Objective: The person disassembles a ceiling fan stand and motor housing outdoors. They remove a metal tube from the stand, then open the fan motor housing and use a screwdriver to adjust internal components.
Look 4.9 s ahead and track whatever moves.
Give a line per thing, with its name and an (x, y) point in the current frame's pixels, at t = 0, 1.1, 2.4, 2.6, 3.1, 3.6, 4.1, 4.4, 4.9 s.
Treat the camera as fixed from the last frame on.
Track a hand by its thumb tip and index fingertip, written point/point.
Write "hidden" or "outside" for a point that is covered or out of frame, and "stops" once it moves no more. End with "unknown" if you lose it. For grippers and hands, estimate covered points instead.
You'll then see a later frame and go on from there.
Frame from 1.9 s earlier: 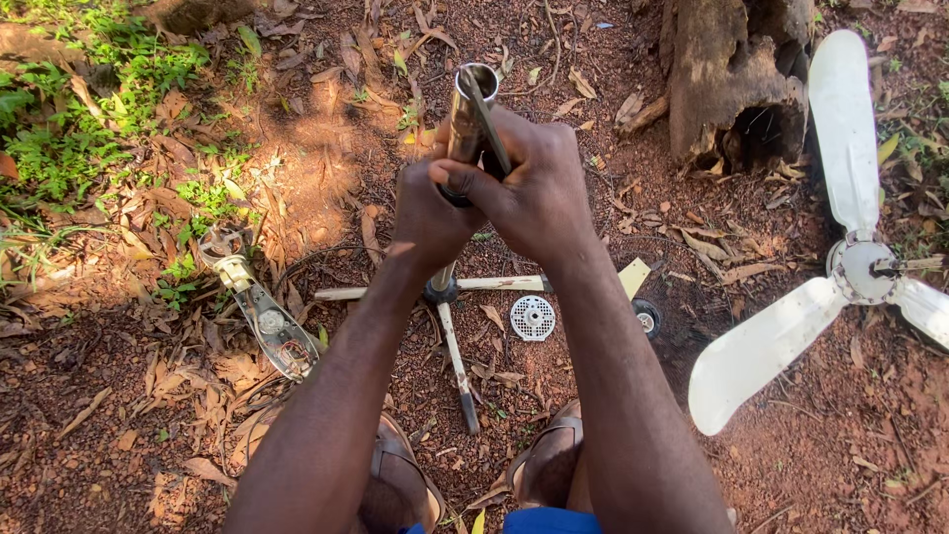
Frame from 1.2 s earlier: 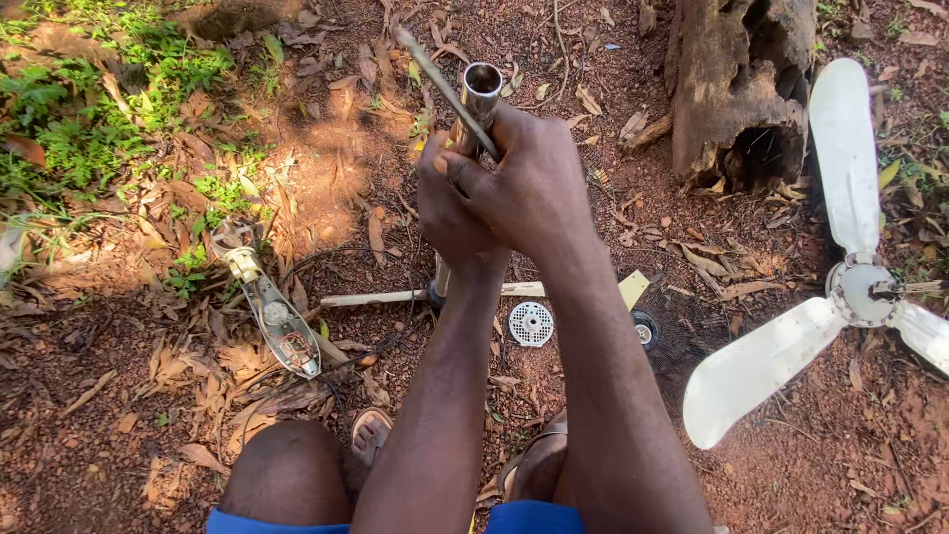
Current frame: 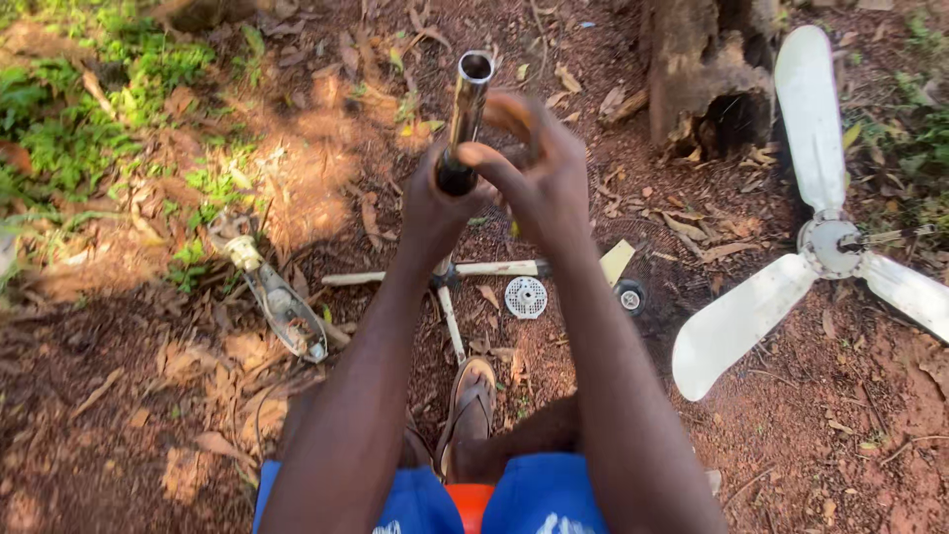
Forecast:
pedestal fan stand with chrome tube and cross base: (448, 223) (472, 216) (458, 200) (468, 208) (463, 225) (465, 213) (468, 204) (471, 203) (470, 213)
screwdriver with black and yellow handle: (513, 220) (442, 337) (445, 310) stops
left hand: (493, 194)/(472, 166) (410, 356)/(410, 364) (456, 14)/(530, 73) (480, 147)/(503, 97) (500, 160)/(501, 139) (505, 154)/(502, 150) (501, 160)/(498, 148) (508, 150)/(500, 139) (497, 166)/(490, 159)
right hand: (466, 154)/(493, 108) (471, 319)/(457, 325) (436, 144)/(458, 124) (455, 141)/(493, 88) (437, 129)/(476, 127) (441, 133)/(455, 108) (442, 144)/(448, 122) (446, 152)/(455, 128) (445, 117)/(480, 121)

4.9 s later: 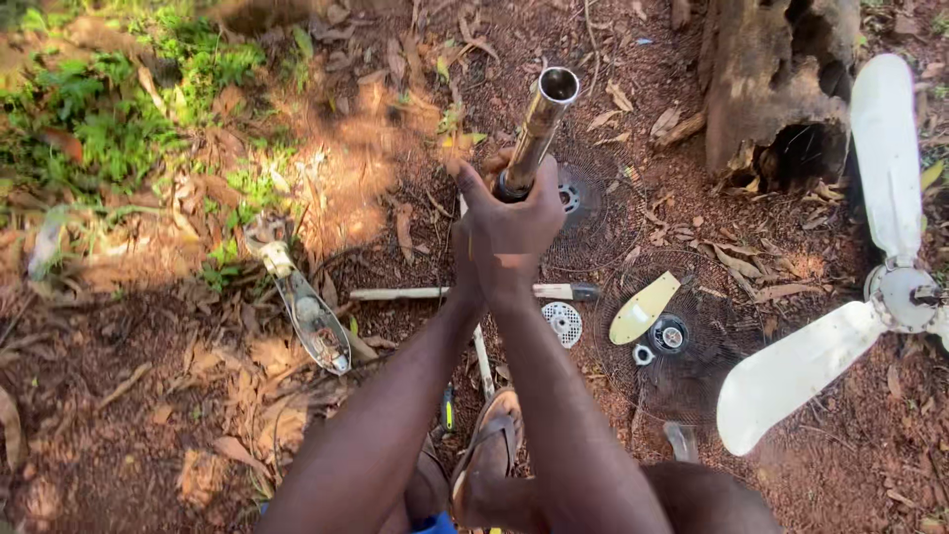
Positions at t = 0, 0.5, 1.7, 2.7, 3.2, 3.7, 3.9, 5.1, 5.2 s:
pedestal fan stand with chrome tube and cross base: (489, 245) (487, 234) (479, 245) (484, 247) (481, 242) (476, 230) (473, 235) (481, 231) (481, 240)
left hand: (518, 208)/(511, 199) (519, 213)/(513, 211) (485, 199)/(501, 152) (485, 217)/(474, 148) (503, 213)/(496, 158) (509, 195)/(488, 149) (462, 138)/(481, 126) (489, 180)/(499, 158) (492, 186)/(503, 152)
right hand: (465, 167)/(502, 172) (476, 158)/(487, 167) (472, 195)/(508, 171) (537, 207)/(518, 175) (518, 203)/(503, 183) (540, 170)/(523, 171) (517, 167)/(524, 136) (497, 152)/(504, 127) (499, 160)/(504, 134)

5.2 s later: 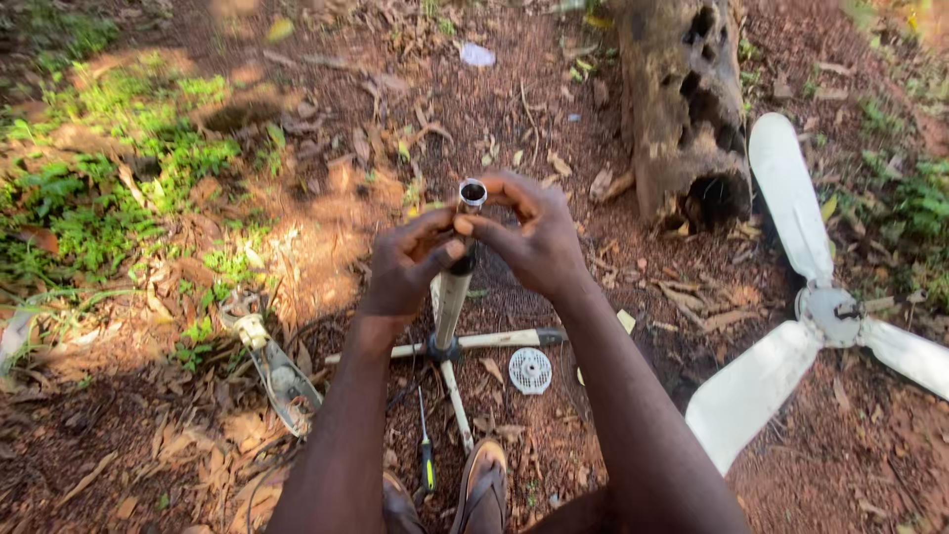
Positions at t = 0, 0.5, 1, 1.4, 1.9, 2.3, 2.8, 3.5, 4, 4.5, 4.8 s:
left hand: (457, 243)/(465, 215) (448, 225)/(459, 198) (454, 231)/(461, 207) (460, 240)/(459, 203) (465, 236)/(454, 226) (466, 242)/(456, 223) (464, 242)/(446, 230) (460, 240)/(446, 235) (451, 268)/(426, 236) (457, 276)/(431, 239) (455, 276)/(433, 246)
right hand: (461, 220)/(465, 199) (459, 213)/(460, 175) (463, 220)/(460, 189) (470, 214)/(460, 190) (462, 200)/(463, 209) (459, 205)/(458, 215) (455, 213)/(459, 224) (457, 218)/(465, 226) (451, 267)/(447, 216) (420, 273)/(445, 221) (431, 263)/(472, 239)

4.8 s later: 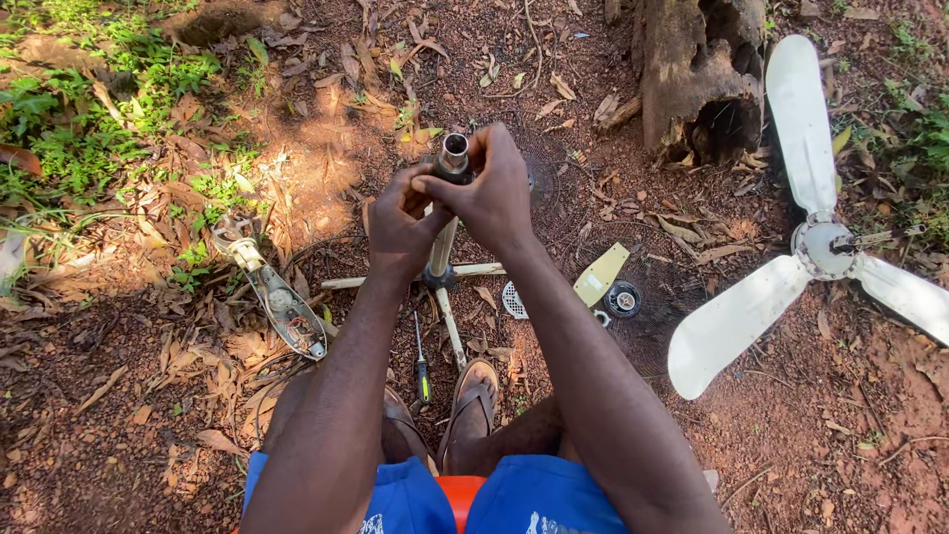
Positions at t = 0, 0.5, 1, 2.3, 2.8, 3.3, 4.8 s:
pedestal fan stand with chrome tube and cross base: (443, 237) (443, 239) (443, 236) (440, 238) (436, 240) (437, 234) (240, 160)
left hand: (455, 199)/(432, 167) (457, 203)/(427, 154) (443, 190)/(426, 155) (448, 189)/(426, 153) (444, 184)/(431, 144) (456, 190)/(434, 152) (163, 66)/(149, 51)
right hand: (430, 185)/(474, 160) (434, 199)/(441, 140) (425, 183)/(445, 141) (429, 180)/(449, 129) (428, 179)/(456, 136) (453, 179)/(468, 147) (341, 268)/(341, 145)

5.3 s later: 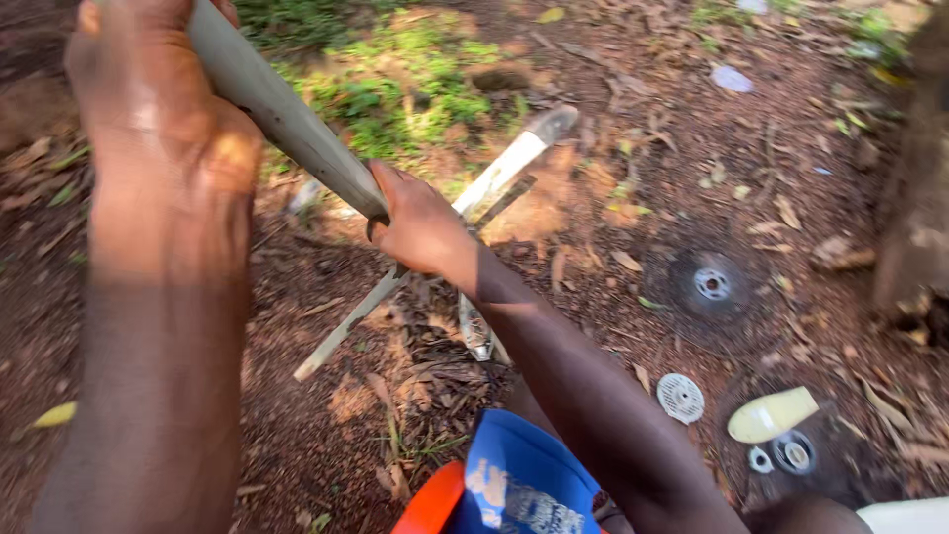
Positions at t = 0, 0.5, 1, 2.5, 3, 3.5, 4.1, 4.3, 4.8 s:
pedestal fan stand with chrome tube and cross base: (319, 151) (166, 252) (239, 298) (286, 320) stops
fan motor with open cream housing: (474, 314) (474, 314) (474, 314) (457, 246) (573, 202) (847, 164) (615, 257) (613, 274) (637, 252)
left hand: outside (176, 225)/(130, 231) (254, 307)/(229, 303) (451, 237)/(452, 252) (549, 183)/(571, 203) (851, 106)/(887, 139) (608, 219)/(657, 250) (611, 229)/(645, 258) (629, 217)/(685, 254)
right hand: (377, 218)/(373, 155) (244, 297)/(248, 271) (264, 257)/(247, 275) (494, 258)/(480, 277) (603, 255)/(593, 265) (844, 281)/(756, 256) (647, 327)/(602, 339) (653, 316)/(617, 349) (660, 328)/(630, 326)

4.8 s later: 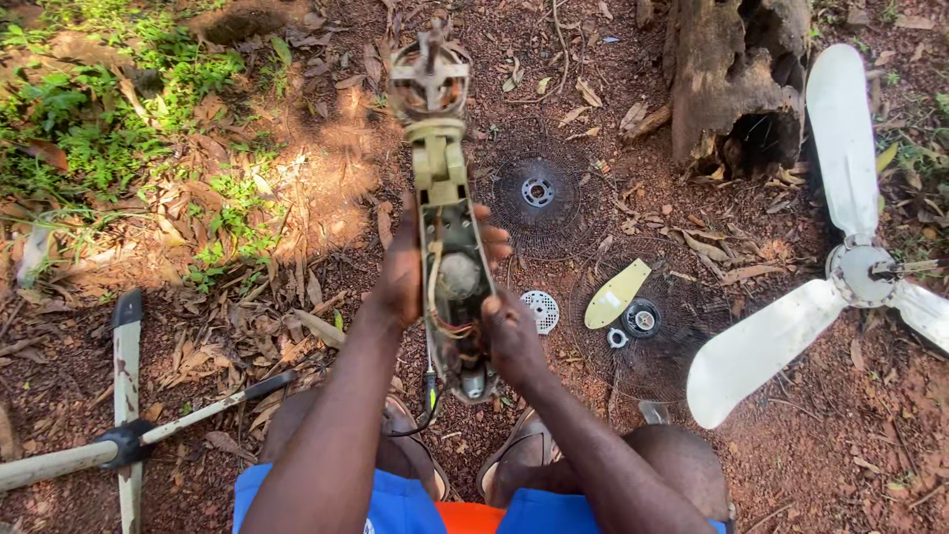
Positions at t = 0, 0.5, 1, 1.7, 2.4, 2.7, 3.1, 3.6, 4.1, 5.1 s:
fan motor with open cream housing: (446, 223) (433, 248) (463, 218) (472, 273) (452, 301) (455, 301) (433, 284) (419, 281) (448, 266) (423, 281)
left hand: (401, 201)/(484, 219) (385, 206)/(448, 221) (469, 233)/(482, 255) (436, 229)/(474, 231) (424, 236)/(458, 235) (441, 242)/(467, 248) (405, 220)/(429, 221) (412, 229)/(420, 208) (415, 237)/(441, 236) (403, 212)/(432, 208)
right hand: (489, 307)/(472, 301) (464, 313)/(479, 249) (469, 224)/(492, 190) (479, 289)/(491, 237) (511, 237)/(504, 246) (511, 227)/(503, 205) (483, 254)/(484, 241) (470, 254)/(465, 251) (438, 277)/(479, 238) (411, 347)/(432, 290)

